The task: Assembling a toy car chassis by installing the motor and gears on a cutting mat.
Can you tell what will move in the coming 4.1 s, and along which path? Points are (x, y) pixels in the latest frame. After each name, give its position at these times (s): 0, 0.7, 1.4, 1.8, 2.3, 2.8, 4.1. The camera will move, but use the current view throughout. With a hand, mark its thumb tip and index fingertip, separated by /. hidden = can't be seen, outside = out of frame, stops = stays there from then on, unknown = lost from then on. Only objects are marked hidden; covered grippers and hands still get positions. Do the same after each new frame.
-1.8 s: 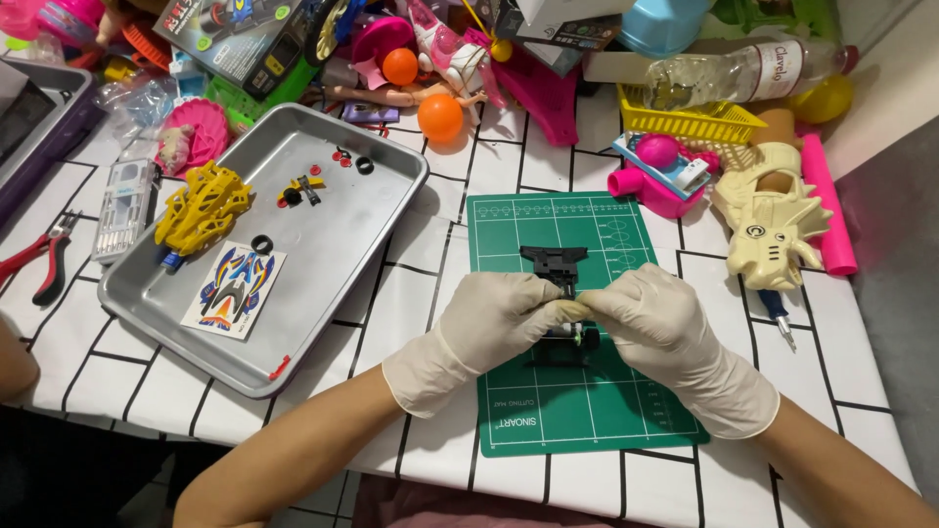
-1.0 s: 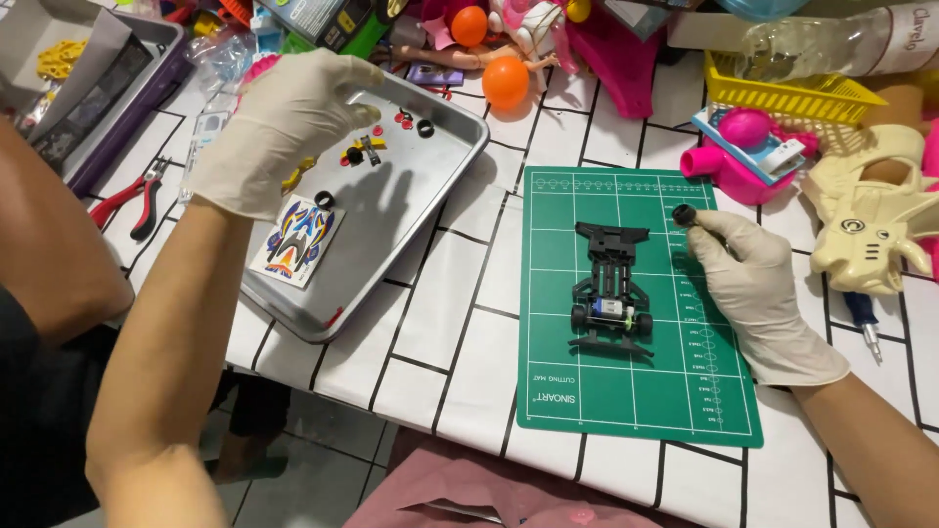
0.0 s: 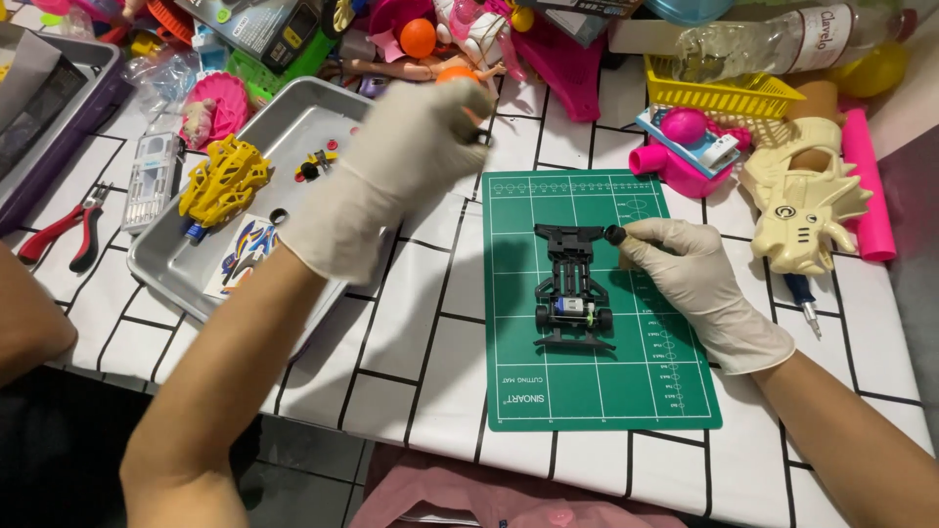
black wheel with metal axle: (615, 235) (593, 272) (587, 276) (588, 279) (588, 279) (586, 279) (593, 271)
black rubber tire: (481, 138) (580, 266) (582, 276) (583, 278) (583, 278) (582, 279) (590, 270)
left hand: (481, 151)/(494, 115) (577, 276)/(587, 240) (582, 293)/(586, 256) (579, 291)/(585, 259) (581, 290)/(589, 259) (584, 291)/(585, 263) (592, 279)/(584, 271)
right hand: (619, 240)/(617, 241) (596, 274)/(595, 271) (592, 277)/(593, 273) (590, 280)/(592, 279) (590, 281)/(593, 281) (588, 280)/(589, 282) (598, 275)/(596, 277)

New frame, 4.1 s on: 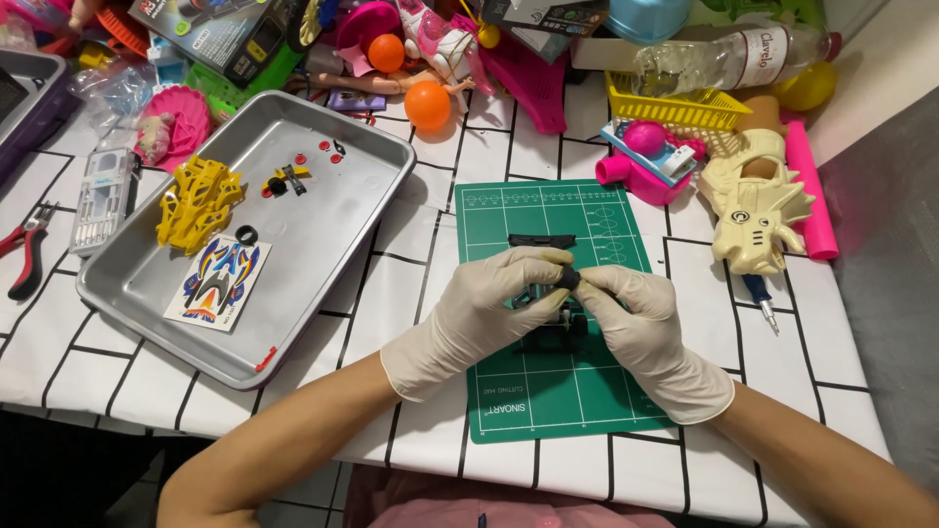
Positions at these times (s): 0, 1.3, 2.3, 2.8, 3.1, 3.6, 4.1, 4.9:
black wheel with metal axle: (571, 279) (571, 280) (571, 294) stops
black rubber tire: (568, 277) (570, 280) (570, 294) stops
left hand: (571, 286)/(563, 279) (567, 286)/(572, 263) (563, 279)/(573, 266) (566, 302)/(573, 271) (569, 311)/(576, 268) (570, 317)/(576, 268) (566, 314)/(569, 271) (565, 303)/(569, 271)
right hand: (575, 282)/(573, 284) (576, 279)/(574, 285) (575, 293)/(581, 300) (569, 301)/(570, 303) (577, 293)/(576, 295) stops

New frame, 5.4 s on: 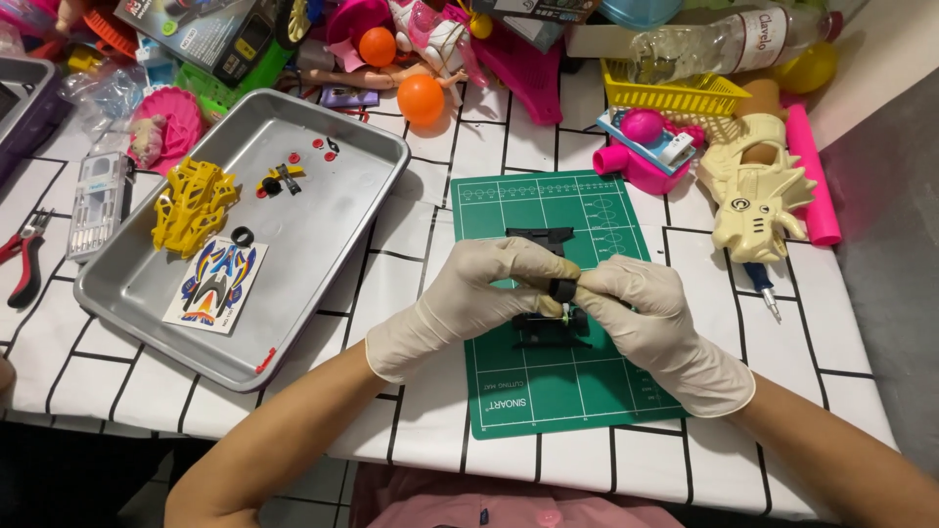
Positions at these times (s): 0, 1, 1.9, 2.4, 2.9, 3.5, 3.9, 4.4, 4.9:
black wheel with metal axle: (565, 290) (564, 269) (562, 283) (561, 270) (565, 274) (566, 271) (565, 282) stops
black rubber tire: (562, 290) (563, 269) (561, 283) (560, 270) (564, 274) (565, 271) (563, 282) stops
left hand: (565, 307)/(570, 267) (566, 291)/(570, 241) (556, 296)/(571, 264) (561, 282)/(565, 244) (566, 286)/(567, 253) (575, 283)/(580, 247) (569, 296)/(576, 268) (562, 293)/(562, 263) (559, 285)/(565, 255)
right hand: (574, 286)/(574, 292) (572, 273)/(570, 269) (569, 285)/(573, 300) (569, 271)/(570, 271) (573, 276)/(570, 281) (576, 277)/(563, 283) (571, 288)/(569, 308) (568, 279)/(562, 285) (574, 282)/(567, 287)

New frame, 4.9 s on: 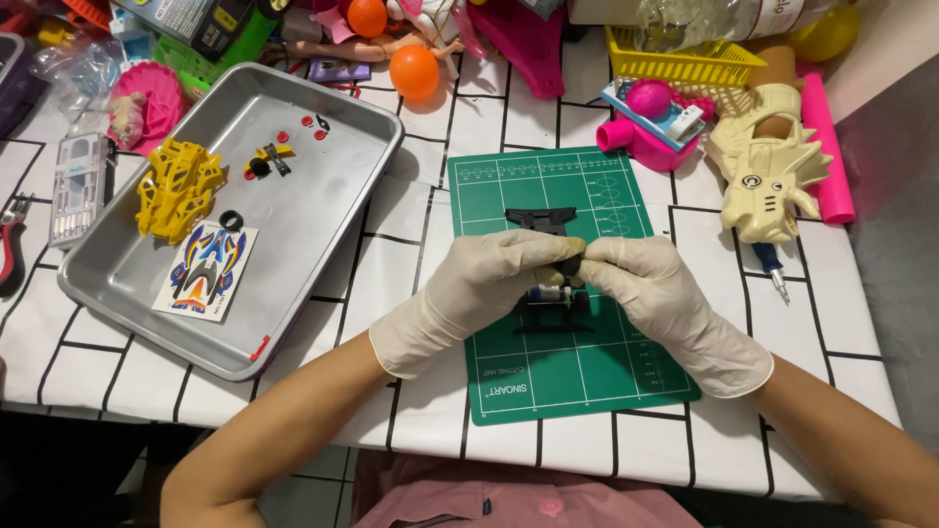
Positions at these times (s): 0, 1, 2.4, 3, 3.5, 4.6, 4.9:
left hand: (563, 271)/(570, 239) (568, 288)/(573, 261) (566, 295)/(570, 271) (562, 264)/(563, 238) (568, 284)/(569, 268) (562, 279)/(566, 251) (562, 288)/(568, 266)
right hand: (580, 266)/(572, 272) (568, 275)/(575, 292) (576, 282)/(569, 288) (580, 266)/(573, 268) (573, 277)/(571, 282) (570, 270)/(570, 277) (570, 279)/(573, 288)

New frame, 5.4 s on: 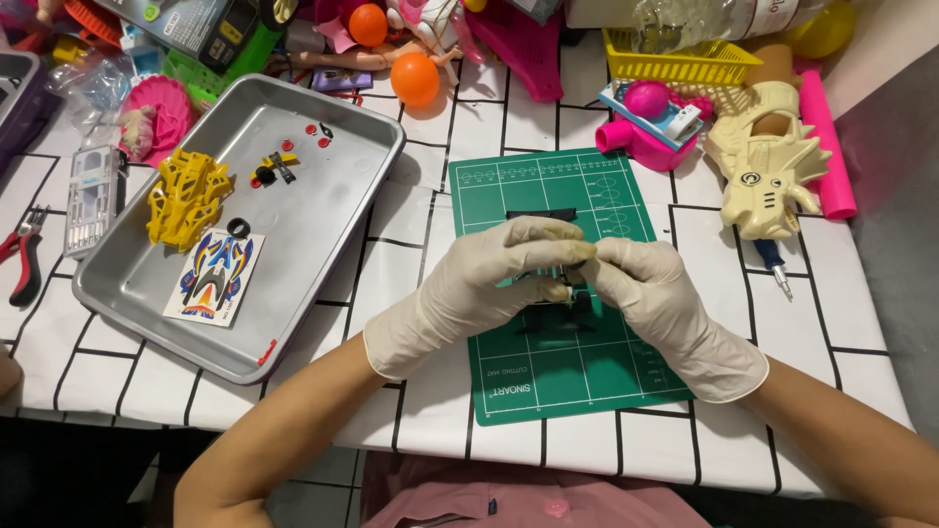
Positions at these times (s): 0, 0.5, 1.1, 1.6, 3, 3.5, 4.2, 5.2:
black wheel with metal axle: (575, 273) (569, 264) (570, 276) (568, 256) (573, 251) (596, 224) (604, 208) (618, 229)
black rubber tire: (574, 273) (567, 265) (568, 276) (567, 256) (569, 251) (596, 224) (608, 207) (623, 231)
left hand: (577, 285)/(587, 240) (570, 274)/(575, 245) (572, 286)/(572, 269) (564, 264)/(571, 238) (571, 264)/(568, 224) (525, 237)/(509, 191) (538, 235)/(523, 197) (518, 225)/(519, 194)
right hand: (579, 266)/(576, 281) (575, 262)/(575, 264) (572, 277)/(573, 289) (574, 265)/(567, 268) (572, 260)/(576, 232) (584, 231)/(596, 205) (595, 210)/(604, 193) (611, 216)/(605, 220)

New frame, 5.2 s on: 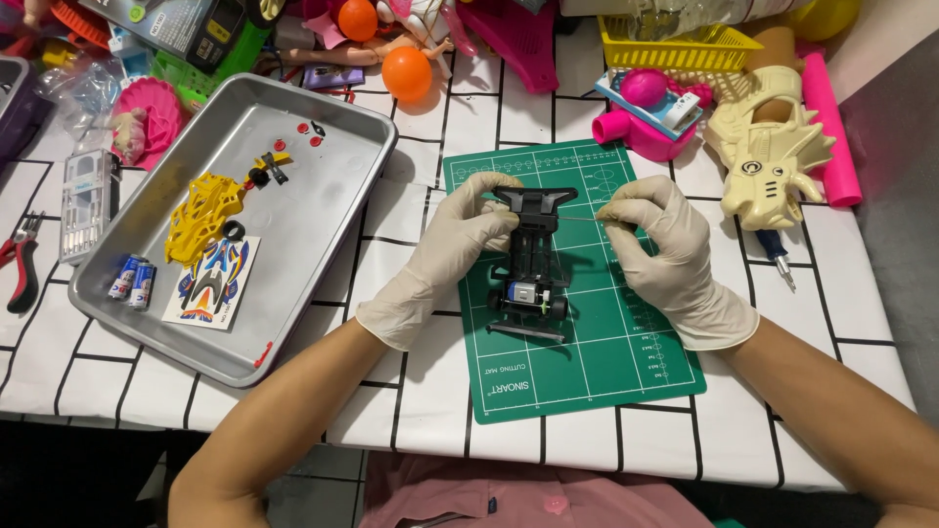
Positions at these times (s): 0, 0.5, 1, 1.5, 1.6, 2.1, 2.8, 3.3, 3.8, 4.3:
black toy car chassis: (531, 264) (529, 266) (524, 271) (523, 268) (524, 257) (534, 255) (545, 268) (544, 268) (556, 261) (556, 261)
black wheel with metal axle: (616, 223) (612, 228) (608, 237) (605, 235) (602, 229) (598, 214) (576, 222) (574, 227) (586, 220) (591, 219)
black rubber tire: (622, 224) (618, 231) (618, 241) (611, 229) (609, 227) (603, 215) hidden hidden hidden hidden
left hand: (515, 220)/(516, 189) (515, 222)/(518, 189) (518, 227)/(529, 192) (516, 226)/(529, 189) (515, 217)/(515, 183) (527, 218)/(522, 198) (536, 233)/(529, 214) (531, 232)/(532, 217) (352, 146)/(349, 137) (230, 177)/(245, 172)
right hand: (610, 209)/(603, 214) (607, 215)/(601, 221) (604, 221)/(597, 229) (604, 222)/(598, 229) (605, 216)/(597, 220) (586, 213)/(588, 204) (573, 231)/(577, 217) (575, 241)/(576, 224) (585, 229)/(585, 224) (588, 228)/(588, 221)

